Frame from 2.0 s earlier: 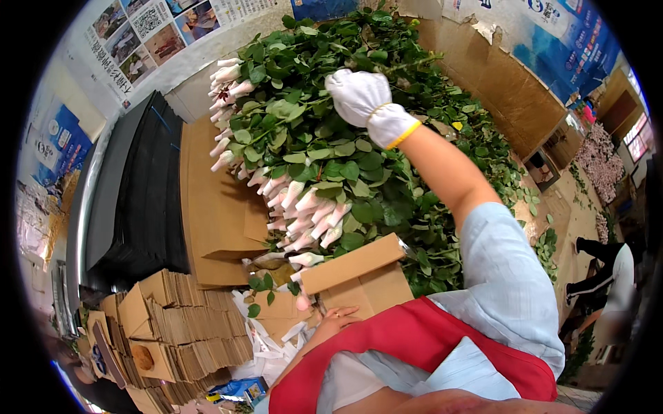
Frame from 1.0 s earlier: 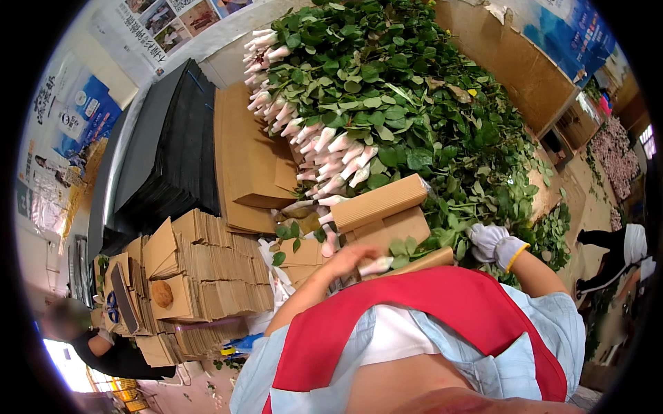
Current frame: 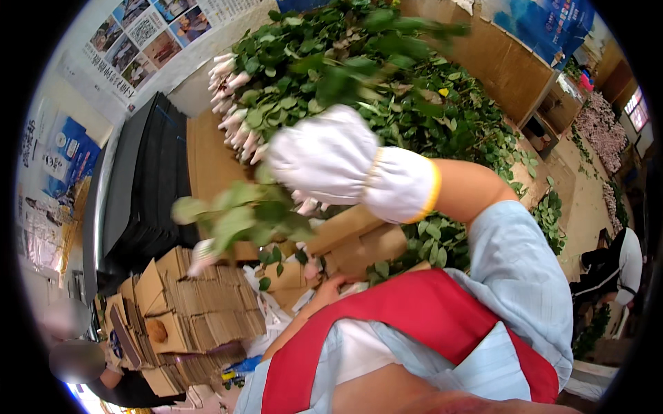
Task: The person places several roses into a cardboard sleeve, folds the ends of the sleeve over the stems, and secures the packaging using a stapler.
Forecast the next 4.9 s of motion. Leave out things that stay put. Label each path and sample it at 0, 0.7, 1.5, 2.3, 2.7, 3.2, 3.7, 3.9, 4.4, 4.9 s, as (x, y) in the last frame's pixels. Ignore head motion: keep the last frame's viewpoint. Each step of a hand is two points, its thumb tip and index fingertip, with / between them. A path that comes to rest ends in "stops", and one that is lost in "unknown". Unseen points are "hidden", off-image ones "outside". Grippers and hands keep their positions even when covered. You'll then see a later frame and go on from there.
pink rose with leafy stem: hidden hidden (343, 90) (412, 247) (410, 257) hidden hidden hidden hidden hidden
pink rose with leafy stem: hidden hidden hidden hidden hidden (383, 187) (399, 252) stops
pink rose with leafy stem: hidden hidden hidden hidden hidden hidden hidden (344, 114) (386, 167) hidden
right hand: (298, 164)/(291, 155) (336, 69)/(336, 62) (369, 73)/(371, 70) (432, 245)/(437, 244) (335, 106)/(336, 102) (424, 179)/(419, 172) (383, 155)/(384, 145) (343, 104)/(349, 104) (414, 156)/(412, 153) (339, 90)/(343, 89)

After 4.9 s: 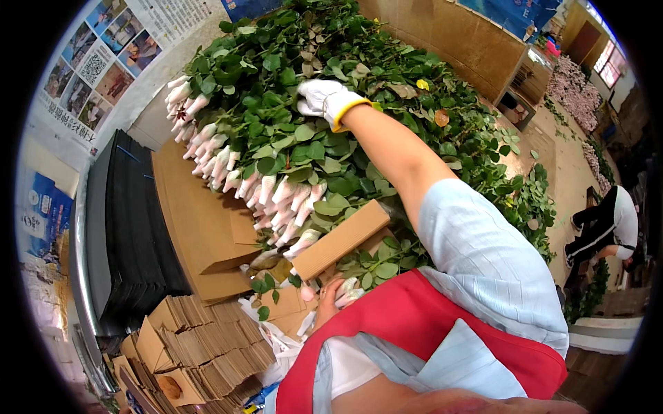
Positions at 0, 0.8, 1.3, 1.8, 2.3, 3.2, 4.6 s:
pink rose with leafy stem: hidden (257, 93) (397, 237) (393, 252) hidden hidden hidden
pink rose with leafy stem: hidden hidden hidden hidden (391, 174) (387, 237) (387, 237)
white mesh bud covers: hidden hidden hidden hidden hidden (349, 287) (349, 310)
left hand: (354, 302)/(343, 283) (359, 307)/(349, 287) (358, 298)/(344, 277) (354, 296)/(345, 284) (351, 287)/(342, 270) (331, 283)/(324, 281) (350, 314)/(345, 311)
right hand: (295, 102)/(300, 100) (268, 96)/(263, 90) (415, 228)/(406, 219) (367, 167)/(370, 162) (418, 172)/(391, 166) (382, 277)/(357, 274) (384, 277)/(356, 273)

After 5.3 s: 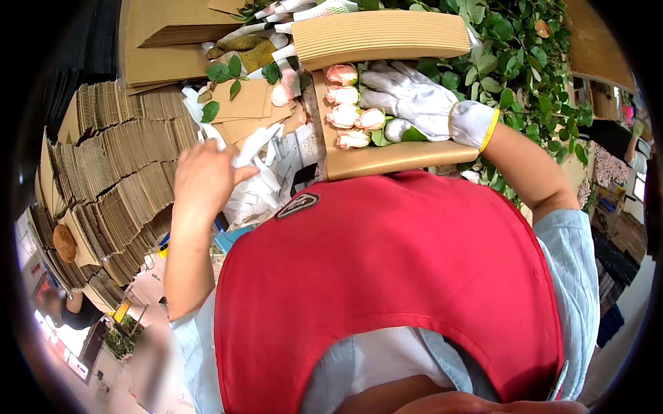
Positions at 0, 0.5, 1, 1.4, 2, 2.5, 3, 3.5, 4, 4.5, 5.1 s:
pink rose with leafy stem: (430, 78) (430, 78) (417, 79) (407, 83) (422, 91) (413, 115) (413, 115) (413, 115) (413, 115) hidden hidden
pink rose with leafy stem: (435, 122) (501, 21) (485, 6) outside outside (466, 59) (417, 70) (417, 79) (417, 79) hidden hidden
brown cardboard sheet: hidden hidden hidden hidden hidden hidden hidden hidden (418, 153) (382, 101) (385, 109)
left hand: (264, 161)/(252, 148) (355, 147)/(354, 117) (358, 144)/(360, 118) (357, 130)/(355, 99) (353, 115)/(352, 98) (349, 107)/(347, 77) (356, 108)/(356, 81) (288, 139)/(285, 128) (301, 122)/(303, 111) (332, 64)/(326, 58) (330, 64)/(325, 52)
right hand: (395, 118)/(364, 95) (419, 85)/(414, 68) (376, 105)/(379, 98) (367, 84)/(373, 72) (391, 84)/(392, 72) (428, 42)/(442, 44) (377, 71)/(381, 65) (495, 143)/(494, 125) (455, 215)/(434, 182) (338, 109)/(328, 88) (224, 68)/(229, 40)

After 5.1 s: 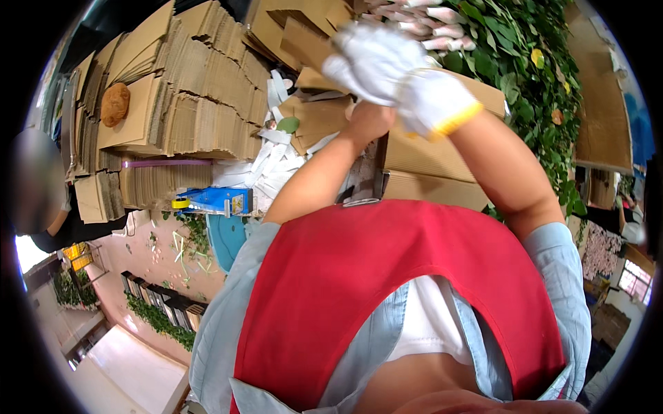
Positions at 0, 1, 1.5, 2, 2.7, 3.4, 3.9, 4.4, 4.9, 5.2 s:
brown cardboard sheet: (430, 153) (447, 129) stops
small corrugated cardboard piece: (309, 47) (402, 142) (429, 131) (425, 125) stops
pink rose with leafy stem: hidden hidden hidden hidden outside (494, 4) (475, 174) stops
pink rose with leafy stem: hidden hidden hidden hidden hidden hidden hidden outside outside (526, 54)
left hand: (397, 106)/(394, 96) (391, 136)/(377, 133) (407, 156)/(407, 148) (408, 184)/(398, 153) (392, 165)/(400, 160) (383, 168)/(389, 162) (404, 172)/(414, 158) unknown
right hand: (340, 66)/(348, 50) (426, 142)/(434, 146) (446, 159)/(444, 156) (508, 156)/(506, 144) outside (529, 16)/(533, 26) (510, 157)/(508, 149) outside outside (525, 66)/(526, 68)

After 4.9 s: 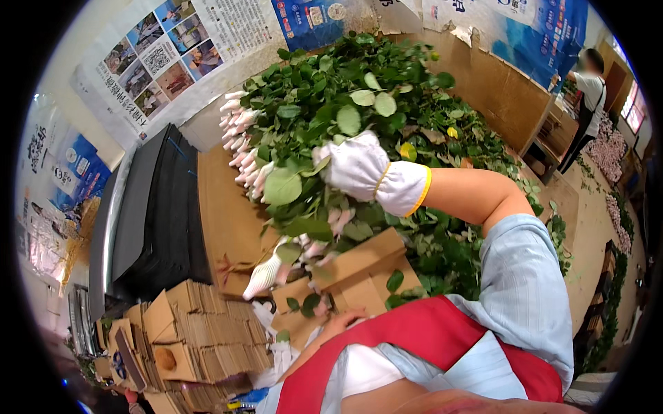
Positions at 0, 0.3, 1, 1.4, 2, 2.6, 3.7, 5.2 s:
pink rose with leafy stem: (326, 171) (395, 165) hidden hidden hidden hidden hidden hidden
pink rose with leafy stem: hidden hidden (296, 98) (322, 57) (389, 219) (390, 243) hidden hidden
pink rose with leafy stem: hidden hidden hidden hidden hidden (305, 102) (399, 224) (385, 223)
right hand: (334, 161)/(330, 156) (402, 175)/(404, 176) (302, 109)/(291, 98) (321, 44)/(319, 34) (388, 222)/(365, 197) (309, 102)/(306, 89) (399, 224)/(389, 210) (419, 270)/(417, 267)

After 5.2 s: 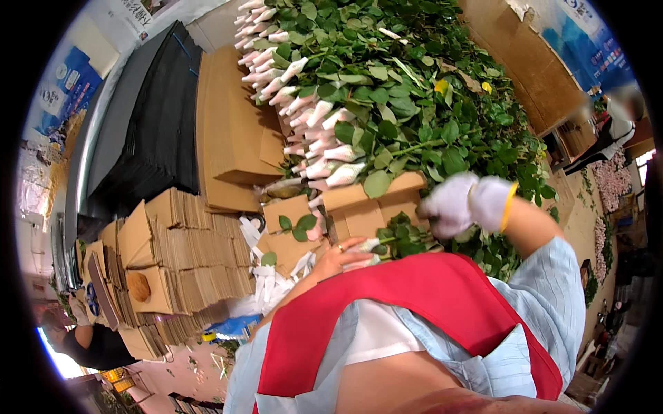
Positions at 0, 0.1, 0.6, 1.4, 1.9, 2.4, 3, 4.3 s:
pink rose with leafy stem: (357, 57) (357, 57) (387, 31) outside (569, 75) (431, 224) stops
small bunch of pink roses: hidden hidden hidden hidden hidden hidden outside (403, 106)
left hand: (363, 273)/(371, 259) (359, 272)/(368, 260) (357, 267)/(361, 250) (366, 265)/(373, 250) (364, 265)/(364, 239) (366, 264)/(370, 246) (357, 254)/(367, 245) (352, 246)/(352, 221)
right hand: (433, 211)/(429, 208) (389, 117)/(391, 116) outside outside (577, 71)/(572, 55) (368, 141)/(369, 138) outside (426, 113)/(423, 97)

